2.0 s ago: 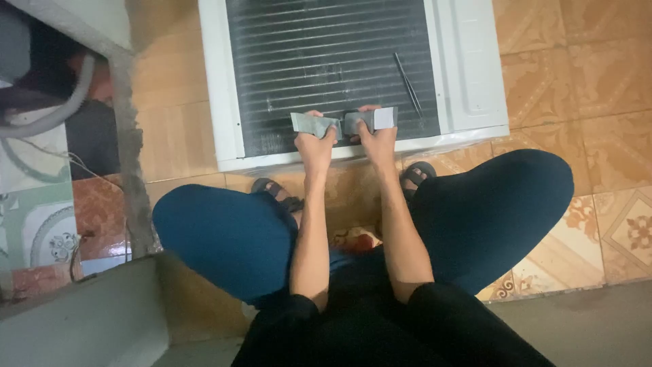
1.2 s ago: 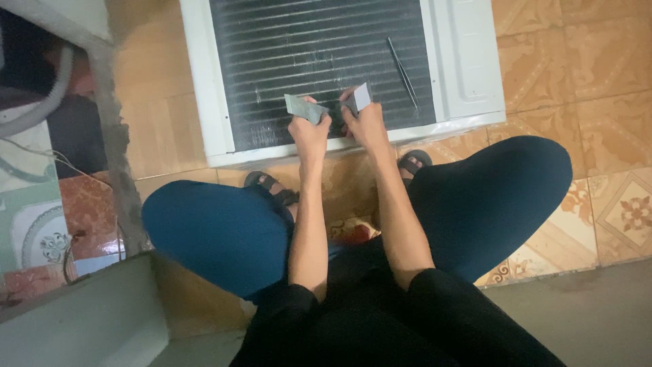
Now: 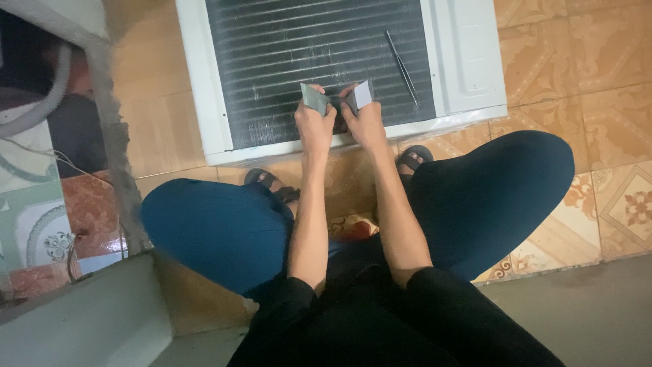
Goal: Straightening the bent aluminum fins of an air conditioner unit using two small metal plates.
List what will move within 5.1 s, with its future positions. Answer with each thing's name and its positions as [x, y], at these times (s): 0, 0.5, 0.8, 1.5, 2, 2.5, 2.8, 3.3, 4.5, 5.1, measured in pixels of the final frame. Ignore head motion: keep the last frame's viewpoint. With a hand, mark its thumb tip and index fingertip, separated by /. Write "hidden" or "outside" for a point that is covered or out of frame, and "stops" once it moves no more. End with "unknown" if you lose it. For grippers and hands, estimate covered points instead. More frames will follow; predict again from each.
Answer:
plain gray-green metal plate: [316, 100] [315, 95] [304, 95] [293, 104] [277, 112] [278, 110] [278, 110] [278, 109] [282, 108] [285, 107]
metal plate with white label: [358, 97] [348, 92] [356, 93] [371, 98] [340, 111] [334, 109] [334, 107] [331, 104] stops
left hand: [331, 99]/[321, 91] [327, 101]/[319, 102] [324, 95]/[320, 95] [312, 106]/[305, 95] [297, 113]/[291, 107] [301, 112]/[291, 109] [299, 112]/[292, 106] [301, 109]/[291, 106] [298, 103]/[292, 104] [306, 107]/[291, 104]
right hand: [345, 104]/[342, 95] [337, 97]/[337, 99] [343, 102]/[340, 95] [361, 99]/[359, 92] [326, 113]/[325, 103] [321, 117]/[320, 106] [321, 118]/[319, 107] [320, 115]/[318, 103] stops

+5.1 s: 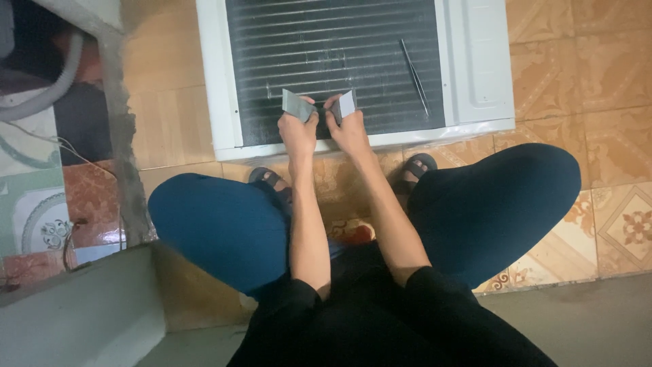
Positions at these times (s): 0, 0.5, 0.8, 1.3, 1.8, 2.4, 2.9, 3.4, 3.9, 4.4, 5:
plain gray-green metal plate: [298, 106] [289, 108] [292, 107] [303, 100] [294, 100] [298, 98] [279, 106] [272, 113] [277, 112] [238, 76] [225, 81]
metal plate with white label: [341, 107] [344, 106] [343, 106] [343, 106] [342, 106] [341, 106] [358, 109] [336, 118] [331, 110] [331, 87] [308, 82]
left hand: [319, 107]/[304, 104] [308, 110]/[305, 103] [313, 107]/[305, 106] [318, 107]/[305, 102] [309, 114]/[307, 104] [311, 117]/[312, 107] [296, 118]/[297, 107] [290, 117]/[288, 107] [294, 120]/[287, 115] [259, 73]/[254, 62] [243, 81]/[237, 73]
right hand: [329, 114]/[327, 107] [330, 113]/[327, 107] [330, 113]/[327, 107] [330, 113]/[327, 106] [330, 114]/[327, 107] [329, 115]/[327, 107] [343, 109]/[343, 103] [321, 121]/[322, 113] [321, 120]/[317, 112] [316, 93]/[317, 79] [300, 88]/[296, 77]

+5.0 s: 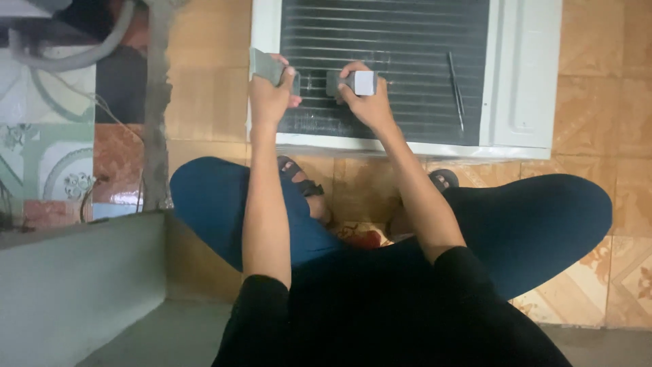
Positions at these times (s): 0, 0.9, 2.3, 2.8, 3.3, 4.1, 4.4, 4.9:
plain gray-green metal plate: [273, 70] [284, 71] [285, 67] [284, 66] [284, 64] [292, 63] stops
metal plate with white label: [352, 84] [334, 78] [333, 66] [329, 67] [326, 72] [318, 67] [325, 66] [346, 78]
left hand: [290, 73]/[286, 64] [297, 80]/[294, 66] [301, 78]/[297, 66] [300, 77]/[298, 65] [299, 77]/[297, 66] [302, 79]/[296, 78] [301, 76]/[301, 66] [305, 78]/[302, 68]
right hand: [343, 89]/[342, 77] [330, 81]/[328, 71] [328, 71]/[328, 61] [325, 73]/[324, 61] [322, 77]/[319, 63] [315, 75]/[314, 59] [319, 77]/[318, 62] [337, 86]/[338, 71]

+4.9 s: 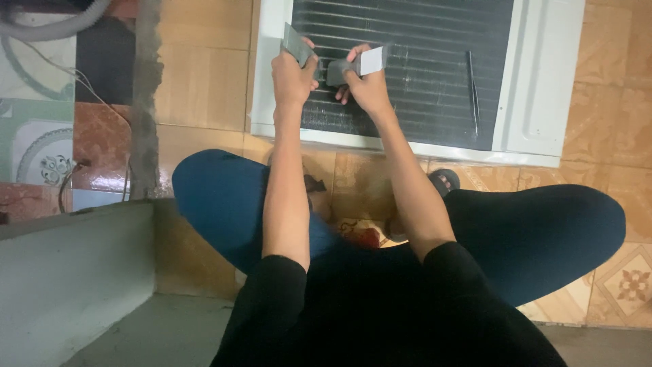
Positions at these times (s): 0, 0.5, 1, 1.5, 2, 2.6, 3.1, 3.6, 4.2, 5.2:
plain gray-green metal plate: [298, 47] [301, 50] [298, 46] [288, 45] [326, 52] [374, 80] [368, 93] [372, 104] stops
metal plate with white label: [358, 65] [350, 63] [342, 45] [314, 33] [431, 79] [458, 94] [443, 109] [430, 112] stops
left hand: [314, 62]/[311, 50] [315, 64]/[313, 52] [310, 63]/[311, 51] [299, 70]/[296, 64] [340, 60]/[343, 52] [388, 92]/[389, 80] [385, 106]/[386, 93] [387, 114]/[389, 101] stops
right hand: [347, 72]/[351, 56] [342, 68]/[343, 57] [335, 60]/[329, 53] [315, 56]/[311, 55] [415, 77]/[421, 66] [443, 98]/[443, 83] [420, 113]/[424, 104] [411, 116]/[413, 103] [414, 116]/[416, 105] [411, 122]/[412, 110]

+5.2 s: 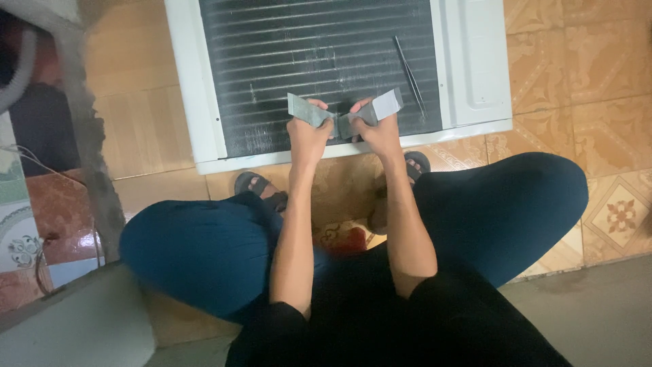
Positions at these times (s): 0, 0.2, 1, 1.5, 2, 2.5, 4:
metal plate with white label: [370, 113] [365, 112] [342, 99] [350, 90] [381, 102] [369, 106] [355, 104]
right hand: [354, 124]/[351, 113] [353, 122]/[350, 113] [336, 111]/[332, 108] [345, 108]/[339, 97] [361, 107]/[369, 98] [351, 107]/[354, 102] [343, 110]/[342, 108]

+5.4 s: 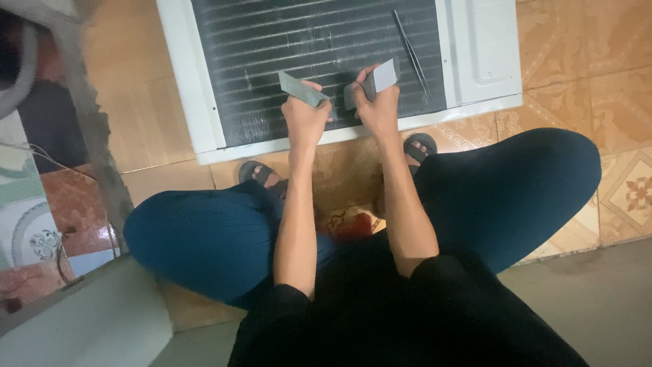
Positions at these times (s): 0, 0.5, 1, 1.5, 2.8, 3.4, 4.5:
plain gray-green metal plate: [304, 93] [303, 93] [278, 91] [288, 63] [298, 32] stops
metal plate with white label: [372, 85] [374, 83] [376, 82] [373, 35] [353, 20] stops
left hand: [325, 103]/[321, 89] [324, 101]/[320, 88] [299, 83]/[290, 72] [311, 63]/[301, 48] [320, 43]/[315, 28] stops
right hand: [357, 88]/[359, 79] [360, 81]/[361, 79] [359, 79]/[363, 77] [356, 40]/[361, 22] [343, 31]/[341, 20] stops

